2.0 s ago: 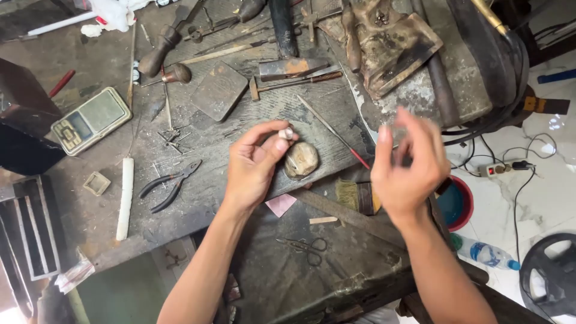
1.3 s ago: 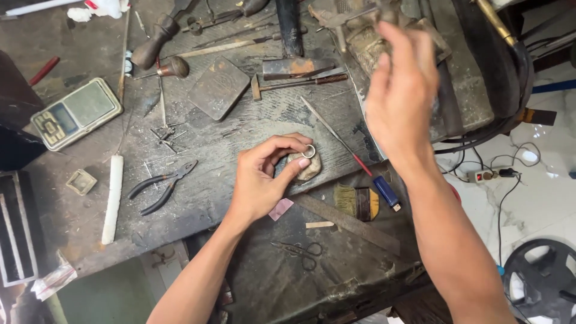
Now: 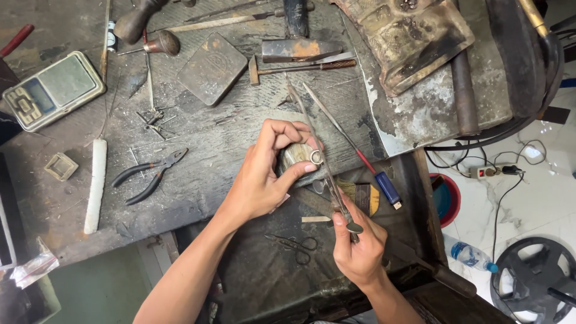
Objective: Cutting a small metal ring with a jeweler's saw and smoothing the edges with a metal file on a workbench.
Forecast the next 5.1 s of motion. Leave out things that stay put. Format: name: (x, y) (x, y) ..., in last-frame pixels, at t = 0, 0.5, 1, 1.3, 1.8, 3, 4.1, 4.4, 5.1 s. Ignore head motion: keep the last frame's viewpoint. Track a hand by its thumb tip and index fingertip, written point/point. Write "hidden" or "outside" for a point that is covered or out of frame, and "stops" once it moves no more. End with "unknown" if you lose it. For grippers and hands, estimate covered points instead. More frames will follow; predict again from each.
jeweler's saw with wooden handle: (324, 164) (321, 160) (323, 160) (323, 161) (320, 163) (311, 167) stops

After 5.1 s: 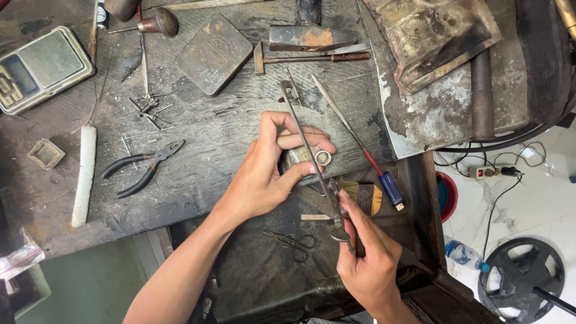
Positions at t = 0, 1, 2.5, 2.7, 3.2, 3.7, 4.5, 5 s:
small silver ring: (322, 157) (323, 157) (323, 158) (323, 160) (325, 154) (299, 133) stops
left hand: (318, 160)/(293, 141) (317, 160)/(293, 140) (322, 163)/(290, 142) (325, 166)/(302, 132) (323, 160)/(321, 148) (298, 142)/(298, 125) (295, 136)/(294, 131) (297, 139)/(294, 135)
right hand: (351, 222)/(346, 200) (347, 220)/(344, 200) (346, 225)/(346, 202) (346, 226)/(346, 203) (346, 224)/(344, 200) (344, 219)/(345, 195) (328, 220)/(332, 195) (326, 220)/(333, 198)

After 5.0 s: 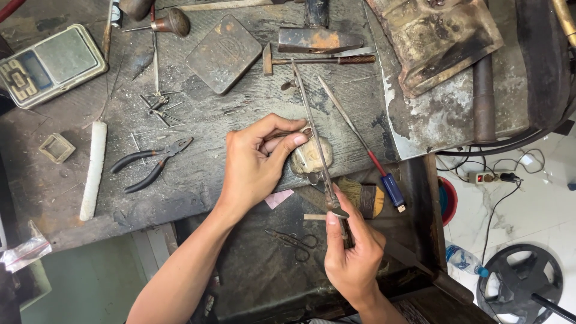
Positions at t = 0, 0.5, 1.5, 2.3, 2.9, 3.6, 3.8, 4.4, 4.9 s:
jeweler's saw with wooden handle: (321, 155) (319, 154) (318, 154) (315, 158) (314, 166) (314, 170) (313, 170) (310, 171) (307, 170)
left hand: (304, 137)/(301, 133) (304, 137)/(300, 134) (305, 136)/(300, 134) (304, 136)/(299, 131) (304, 138)/(289, 130) (303, 139)/(299, 136) (303, 139)/(300, 137) (302, 137)/(298, 140) (301, 138)/(296, 142)
right hand: (331, 216)/(338, 195) (329, 217)/(336, 194) (328, 216)/(335, 192) (329, 219)/(333, 195) (328, 223)/(332, 199) (327, 225)/(330, 201) stops

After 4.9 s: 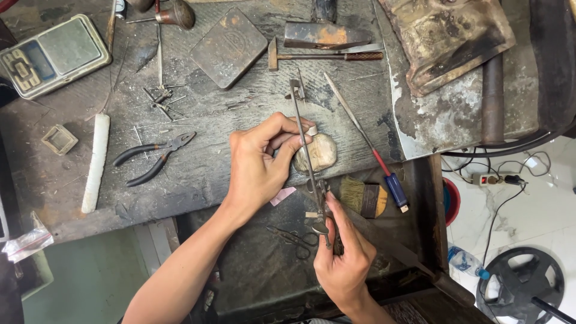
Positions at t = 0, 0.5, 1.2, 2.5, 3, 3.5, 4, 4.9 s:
jeweler's saw with wooden handle: (311, 167) (309, 169) (325, 162) (314, 161) (320, 162) (320, 147) (316, 157) (320, 148)
right hand: (329, 221)/(331, 201) (329, 221)/(332, 202) (329, 222)/(334, 200) (328, 221)/(333, 199) (329, 221)/(335, 198) (328, 208)/(329, 190) (327, 218)/(333, 195) (327, 209)/(327, 206)

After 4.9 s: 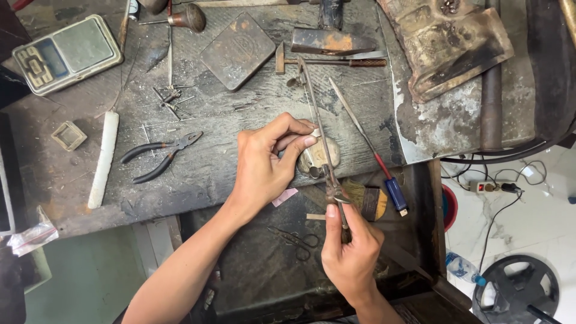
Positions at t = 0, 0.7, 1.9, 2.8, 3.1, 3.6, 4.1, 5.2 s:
jeweler's saw with wooden handle: (325, 149) (326, 163) (329, 145) (332, 178) (340, 149) (334, 143) (328, 151) (386, 158)
right hand: (330, 210)/(330, 207) (331, 221)/(335, 200) (332, 213)/(334, 191) (333, 236)/(340, 214) (338, 218)/(336, 196) (334, 209)/(333, 187) (330, 213)/(333, 194) (356, 234)/(370, 200)

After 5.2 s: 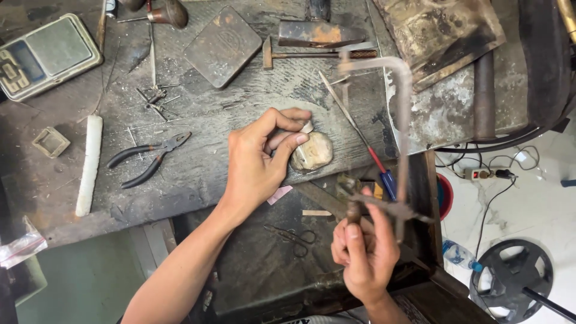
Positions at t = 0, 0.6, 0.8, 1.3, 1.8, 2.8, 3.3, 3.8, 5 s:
jeweler's saw with wooden handle: (378, 151) (395, 137) (375, 145) (315, 145) (313, 143) (324, 151) (313, 142) (314, 145) (368, 97)
left hand: (303, 135)/(299, 133) (304, 135)/(290, 123) (306, 137)/(301, 124) (299, 133)/(291, 139) (298, 134)/(289, 139) (300, 135)/(291, 143) (300, 135)/(289, 140) (299, 135)/(289, 139) (308, 141)/(304, 114)
right hand: (351, 230)/(364, 194) (354, 222)/(380, 184) (346, 220)/(372, 192) (325, 207)/(329, 188) (324, 204)/(325, 187) (333, 217)/(336, 198) (322, 203)/(325, 185) (323, 208)/(327, 190) (397, 155)/(403, 139)

